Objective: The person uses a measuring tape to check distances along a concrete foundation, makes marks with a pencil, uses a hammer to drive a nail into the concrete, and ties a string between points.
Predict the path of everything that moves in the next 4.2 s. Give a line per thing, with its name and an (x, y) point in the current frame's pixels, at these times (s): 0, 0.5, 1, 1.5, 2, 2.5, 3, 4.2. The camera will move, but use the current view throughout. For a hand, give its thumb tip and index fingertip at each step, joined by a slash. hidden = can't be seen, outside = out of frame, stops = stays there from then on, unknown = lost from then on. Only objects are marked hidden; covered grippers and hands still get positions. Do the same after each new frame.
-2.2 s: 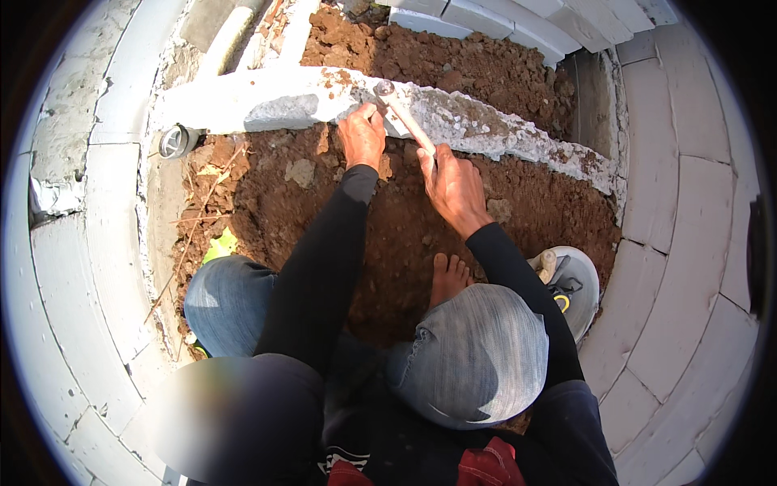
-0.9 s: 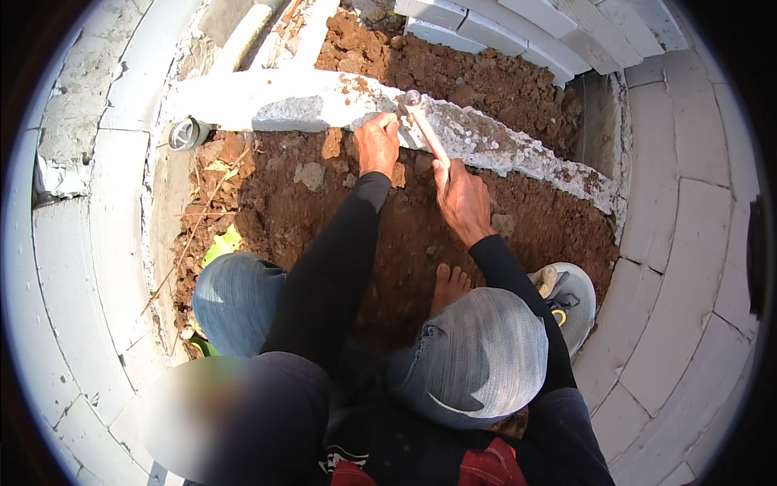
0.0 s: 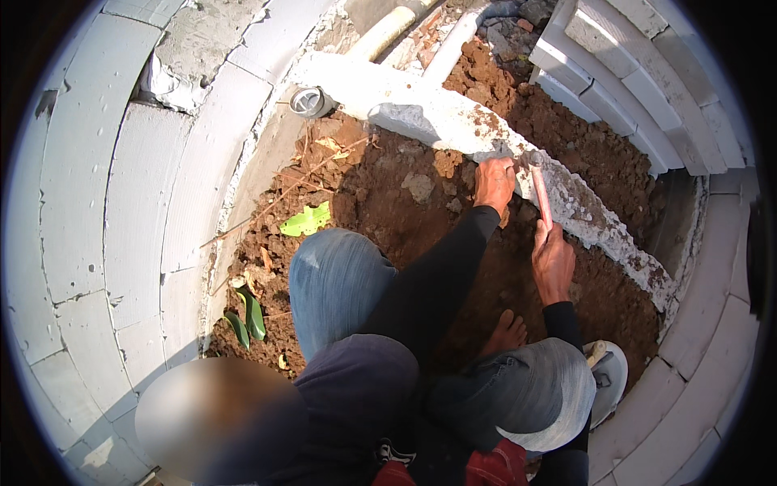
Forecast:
hammer with pink handle: (541, 194) (555, 198) (555, 297) (551, 304) stops
wooden stick wound with string: hidden hidden (561, 377) (561, 377) (597, 410) (627, 415) (621, 376) (546, 179)
left hand: (511, 167)/(509, 169) (521, 171)/(513, 174) (504, 159)/(496, 152) (519, 122)/(510, 106) (541, 113)/(535, 97) (593, 150)/(590, 131) (636, 241)/(635, 225) (554, 175)/(572, 167)
right hand: (541, 222)/(549, 235) (548, 224)/(555, 240) (536, 315)/(554, 310) (560, 399)/(570, 386) (592, 415)/(595, 405) (636, 414)/(632, 395) (632, 383)/(631, 363) (578, 216)/(567, 206)

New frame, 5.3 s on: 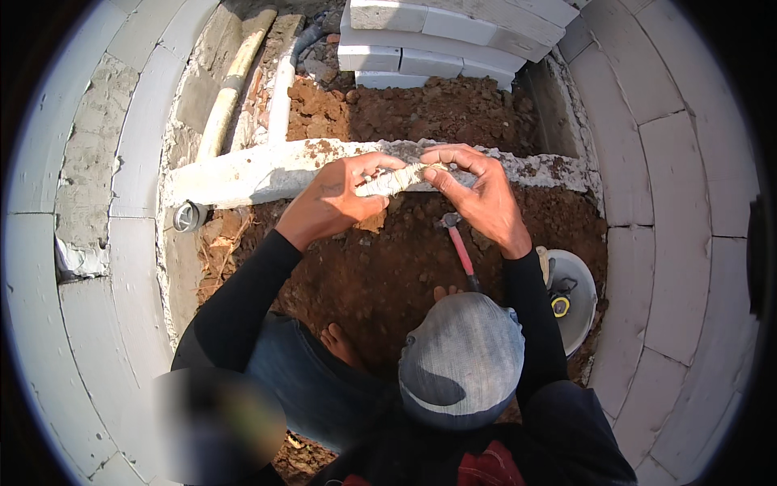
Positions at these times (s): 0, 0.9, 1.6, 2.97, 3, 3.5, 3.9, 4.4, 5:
wooden stick wound with string: (395, 181) (378, 163) (370, 169) (349, 184) (348, 186) (329, 185) (311, 183) (309, 186) (352, 168)
loose length of white string: hidden (390, 185) (394, 182) (398, 182) (400, 184) (392, 178) (388, 173) (402, 175) (385, 165)
left hand: (385, 202)/(401, 169) (375, 155)/(383, 148) (367, 141)/(377, 148) (353, 143)/(364, 151) (353, 144)/(363, 152) (337, 136)/(354, 146) (318, 135)/(331, 145) (322, 142)/(327, 151) (333, 127)/(342, 139)
right hand: (437, 168)/(434, 155) (396, 185)/(395, 174) (400, 185)/(402, 171) (427, 167)/(422, 168) (427, 168)/(423, 169) (448, 164)/(444, 167) (463, 171)/(459, 171) (493, 172)/(491, 173) (407, 172)/(405, 159)

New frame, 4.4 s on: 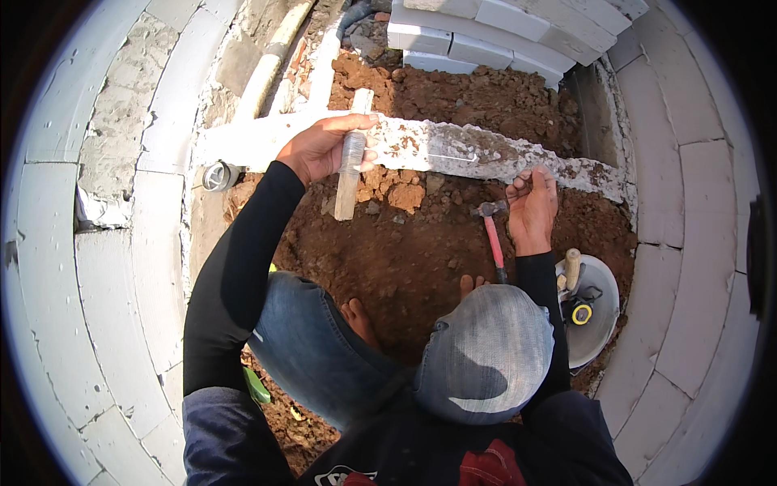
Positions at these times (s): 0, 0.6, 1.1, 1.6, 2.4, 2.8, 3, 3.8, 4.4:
wooden stick wound with string: (353, 154) (400, 142) (461, 169) (549, 137) (582, 176) (571, 222) (597, 180) (547, 235) (547, 235)
loose length of white string: (449, 157) (434, 144) (416, 138) (448, 130) (430, 133) (407, 153) (421, 116) (427, 181) (356, 154)
left hand: (372, 112)/(376, 122) (386, 98)/(391, 112) (371, 128)/(357, 135) (349, 127)/(339, 132) (270, 114)/(262, 117) (267, 124)/(259, 129) (262, 133)/(255, 142) (302, 65)/(311, 73) (336, 90)/(338, 101)
right hand: (538, 167)/(536, 169) (457, 153)/(454, 141) (503, 177)/(504, 147) (570, 186)/(568, 164) (597, 214)/(591, 183) (604, 233)/(596, 204) (621, 211)/(622, 189) (562, 154)/(555, 137) (368, 190)/(351, 167)

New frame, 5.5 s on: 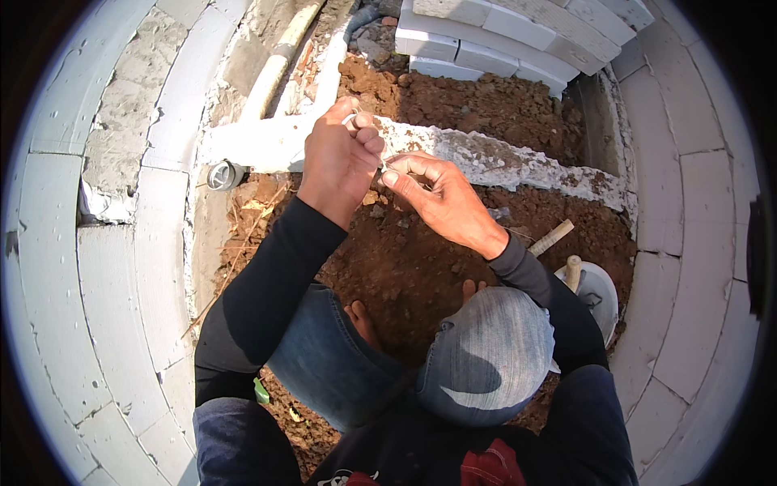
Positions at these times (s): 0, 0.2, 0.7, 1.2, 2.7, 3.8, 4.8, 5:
loose length of white string: (380, 164) (418, 196) (444, 166) (406, 169) (414, 173) (487, 239) (453, 274) (449, 270)
left hand: (349, 99)/(353, 106) (363, 104)/(363, 98) (398, 147)/(391, 160) (357, 95)/(348, 117) (375, 118)/(386, 125) (473, 251)/(470, 250) (400, 245)/(421, 270) (404, 254)/(421, 246)
right hand: (390, 182)/(386, 178) (413, 164)/(407, 179) (462, 126)/(457, 149) (412, 161)/(412, 178) (471, 170)/(471, 187) (529, 200)/(529, 222) (611, 190)/(608, 214) (594, 186)/(589, 204)

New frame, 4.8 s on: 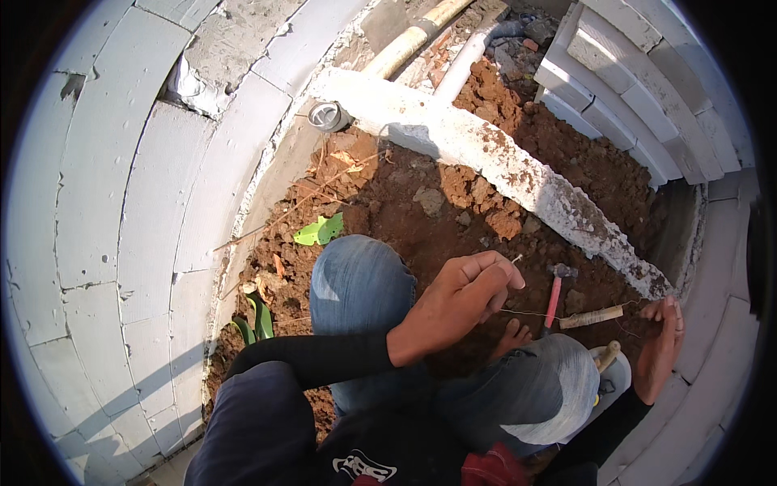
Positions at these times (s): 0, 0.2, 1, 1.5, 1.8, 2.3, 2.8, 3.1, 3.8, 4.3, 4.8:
loose length of white string: (528, 312) (528, 308) (549, 250) (543, 213) (546, 219) (543, 229) (552, 224) (548, 208) (551, 189) (580, 193) (536, 196)
left hand: (510, 268)/(512, 298) (519, 280)/(530, 278) (569, 223)/(575, 197) (556, 163)/(565, 188) (564, 180)/(567, 193) (571, 196)/(571, 201) (567, 166)/(563, 187) (571, 169)/(563, 192) (550, 154)/(551, 155) (539, 184)/(537, 180) (530, 169)/(531, 177)
right hand: (673, 300)/(662, 318) (664, 290)/(652, 303) (623, 247)/(618, 228) (576, 213)/(557, 199) (569, 213)/(555, 203) (591, 216)/(583, 215) (592, 196)/(569, 184) (565, 212)/(534, 211) (564, 216)/(553, 214) (619, 207)/(612, 201) (554, 216)/(553, 194)

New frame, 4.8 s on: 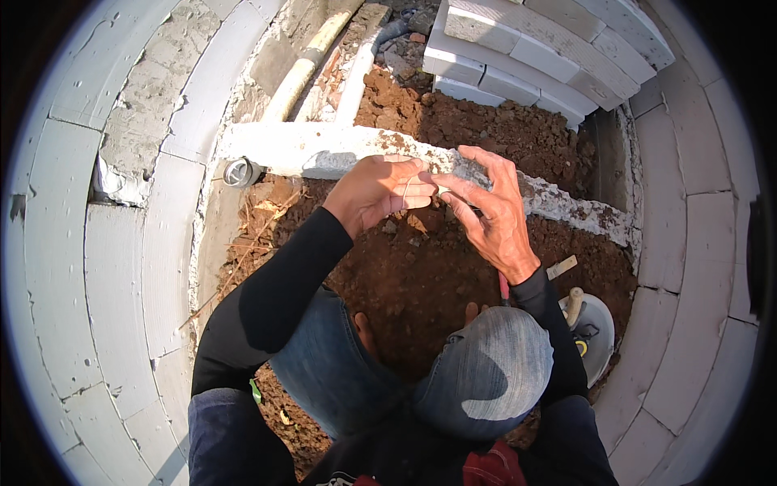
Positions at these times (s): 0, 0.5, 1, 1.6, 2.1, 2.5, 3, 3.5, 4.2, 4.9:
loose length of white string: (433, 186) (422, 194) (435, 196) (450, 187) (461, 180) (459, 180) (459, 187) (457, 185) (468, 190) (461, 188)
left hand: (419, 163)/(426, 169) (432, 174)/(441, 177) (438, 187)/(443, 190) (443, 183)/(445, 183) (455, 176)/(457, 175) (450, 180)/(451, 178) (456, 187)/(452, 186) (447, 183)/(451, 182) (459, 188)/(458, 191) (446, 189)/(449, 193)
right hand: (457, 198)/(446, 178) (433, 209)/(427, 201) (444, 201)/(441, 193) (456, 188)/(450, 187) (473, 178)/(468, 179) (465, 184)/(458, 186) (470, 186)/(461, 192) (467, 186)/(456, 188) (479, 186)/(482, 185) (479, 187)/(478, 183)

